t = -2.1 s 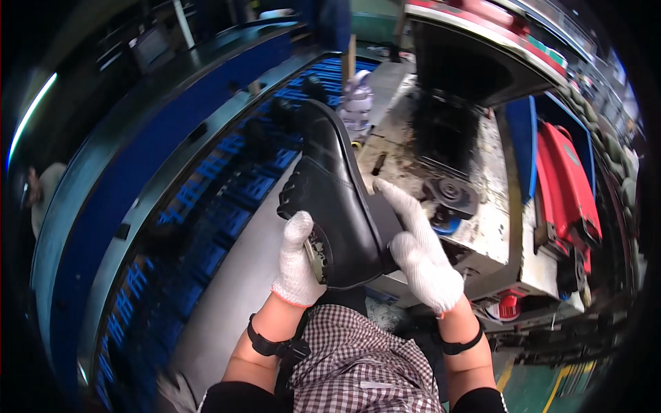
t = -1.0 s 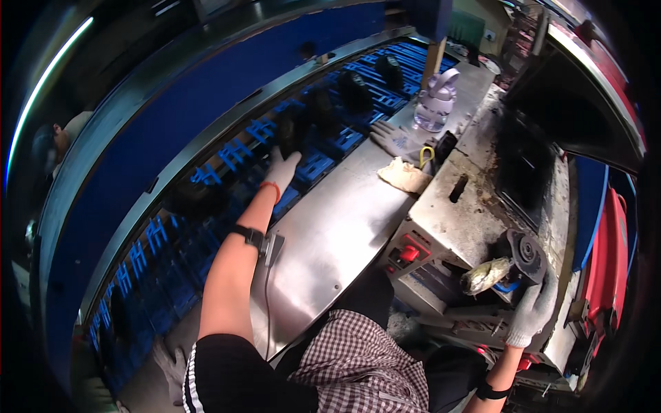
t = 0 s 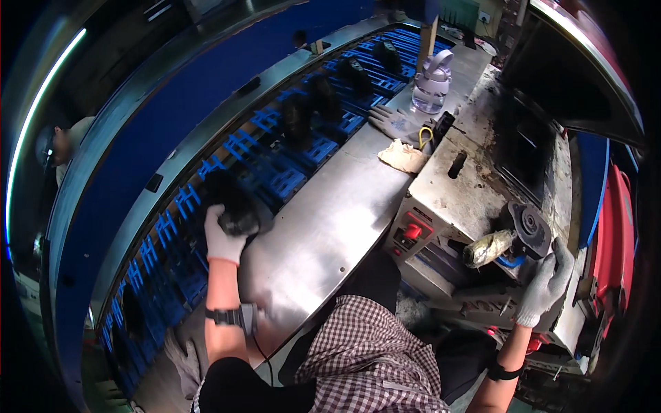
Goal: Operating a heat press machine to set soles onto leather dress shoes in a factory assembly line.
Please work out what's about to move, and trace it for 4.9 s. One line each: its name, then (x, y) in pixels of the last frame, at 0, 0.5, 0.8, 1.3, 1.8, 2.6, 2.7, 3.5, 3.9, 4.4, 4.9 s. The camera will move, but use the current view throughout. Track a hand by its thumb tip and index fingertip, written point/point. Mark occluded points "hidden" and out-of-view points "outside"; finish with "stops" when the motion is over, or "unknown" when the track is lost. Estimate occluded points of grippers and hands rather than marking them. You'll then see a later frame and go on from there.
black leather dress shoe: (236, 204) (470, 165) (538, 161) (533, 135) (567, 155) hidden hidden hidden hidden hidden hidden
red press lid: (578, 72) (578, 72) (578, 72) (578, 72) (574, 69) (547, 144) (547, 144) (541, 142) (537, 135) stops
cam latch with taped handle: (511, 237) (511, 237) (511, 237) (511, 237) (511, 237) (514, 233) (518, 234) (570, 262) stops
left hand: (224, 205)/(235, 196) (402, 183)/(446, 151) (490, 125)/(473, 107) unknown
right hand: (551, 258)/(559, 243) (474, 238)/(501, 159) (562, 164)/(554, 138) (512, 140)/(521, 137) (544, 203)/(542, 186) (494, 239)/(465, 207) (496, 242)/(469, 212) (597, 351)/(603, 344) (601, 344)/(600, 339) (578, 362)/(584, 354) (615, 297)/(619, 286)

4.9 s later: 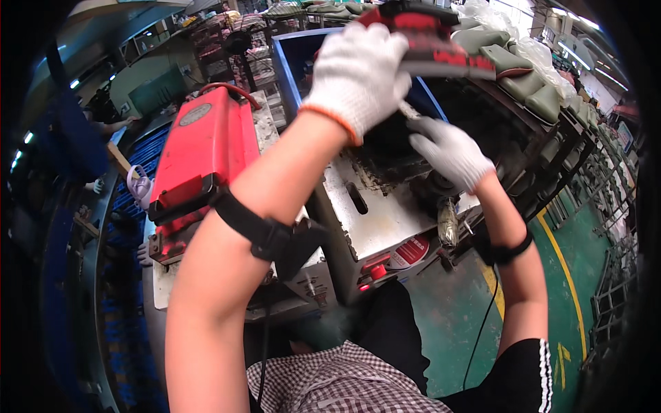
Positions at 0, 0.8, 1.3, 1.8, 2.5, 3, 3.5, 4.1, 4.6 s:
black leather dress shoe: (390, 139) (392, 158) (217, 254) (172, 313) (155, 346) (122, 334) (112, 336) stops
red press lid: (423, 46) (371, 30) stops
left hand: (400, 75)/(397, 46) (354, 69)/(346, 19) (203, 297)/(206, 265) (185, 342)/(173, 315) (164, 366)/(168, 337) (126, 333)/(126, 332) (127, 351)/(113, 351) (124, 397)/outside outside
right hand: (414, 139)/(414, 123) (435, 129)/(407, 131) (289, 269)/(253, 278) (224, 305)/(199, 323) (192, 347)/(177, 322) (243, 282)/(224, 269) (251, 257)/(236, 238) (252, 250)/(241, 230) (252, 247)/(245, 228)

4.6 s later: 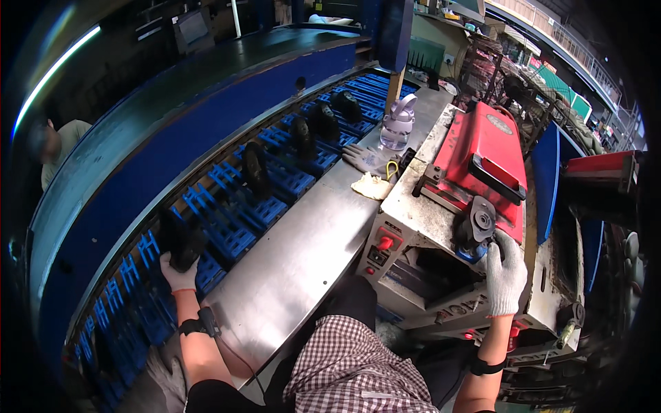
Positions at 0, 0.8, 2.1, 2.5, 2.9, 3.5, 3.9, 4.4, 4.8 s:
black leather dress shoe: (182, 240) (476, 246) (573, 247) (587, 254) hidden hidden hidden hidden hidden
red press lid: (602, 181) (602, 181) (595, 180) (612, 199) (579, 247) (575, 237) stops
left hand: (167, 253)/(173, 242) (427, 296)/(426, 223) unknown
right hand: (495, 247)/(499, 232) (454, 337)/(465, 274) (566, 252)/(572, 243) (573, 287)/(580, 268) (543, 338)/(554, 325) (578, 340)/(584, 332) (591, 279)/(591, 274) (589, 272)/(586, 276) (592, 273)/(588, 276)

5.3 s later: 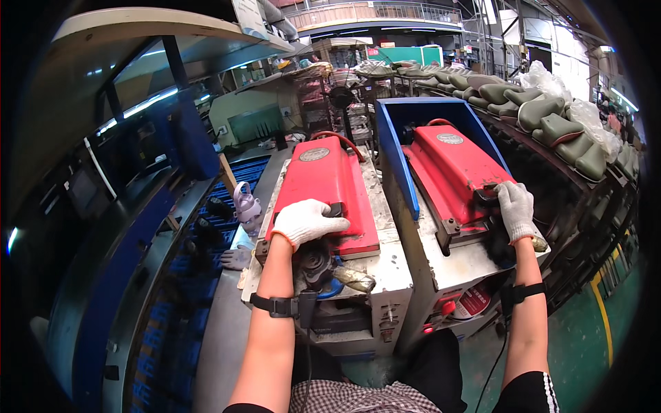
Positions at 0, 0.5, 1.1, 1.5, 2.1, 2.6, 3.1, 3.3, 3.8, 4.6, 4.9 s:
red press lid: (322, 191) (322, 191) (322, 191) (322, 191) (322, 191) (322, 191) (322, 191) (319, 189) (317, 188) (311, 132) (293, 132)
cam latch with taped handle: (330, 268) (330, 268) (330, 268) (330, 268) (330, 268) (330, 268) (330, 268) (319, 266) (312, 272) (298, 283) (298, 283)

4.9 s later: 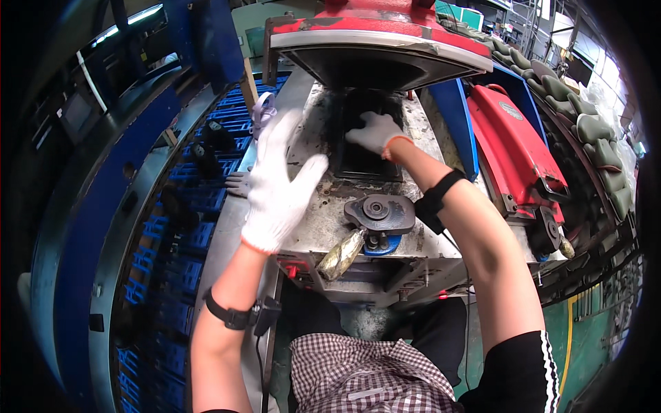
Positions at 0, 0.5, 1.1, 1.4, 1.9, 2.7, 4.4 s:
black leather dress shoe: (367, 119) (347, 175) (199, 293) (187, 284) (156, 237) (153, 253) (153, 253)
left hand: (318, 161)/(294, 113) (277, 223)/(288, 196) (208, 292)/(220, 256) (186, 267)/(192, 265) (169, 240)/(150, 241) (219, 276)/(206, 266) (216, 276)/(205, 267)
right hand: (349, 135)/(364, 120) (411, 159)/(381, 148) (345, 257)/(323, 216) (438, 216)/(435, 195) (431, 218)/(429, 208) (427, 219)/(426, 205) (424, 246)/(423, 236)

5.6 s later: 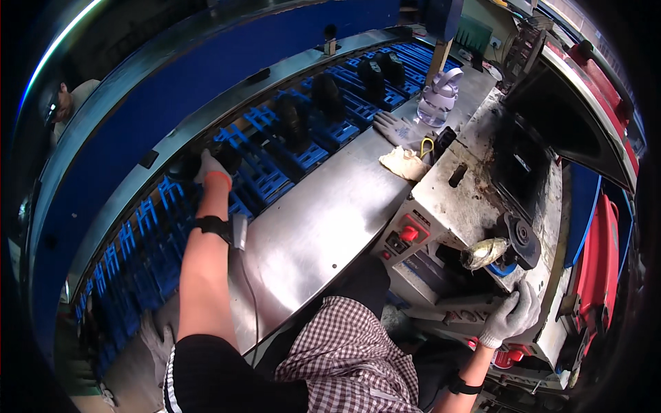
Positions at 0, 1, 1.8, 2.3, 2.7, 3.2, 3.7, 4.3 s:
black leather dress shoe: (203, 160) (238, 182) (533, 171) (528, 156) (536, 160) hidden hidden hidden
red press lid: (578, 108) (578, 108) (578, 108) (585, 119) (582, 127) (539, 162) (535, 155) (536, 155)
left hand: (207, 146)/(206, 168) (218, 184)/(235, 176) (512, 113)/(493, 96) unknown
right hand: (519, 291)/(524, 281) (533, 298)/(536, 282) (561, 164)/(550, 157) (506, 160)/(520, 152) (520, 184)/(532, 168) (453, 285)/(440, 264) (509, 258)/(494, 237) (541, 299)/(551, 284)

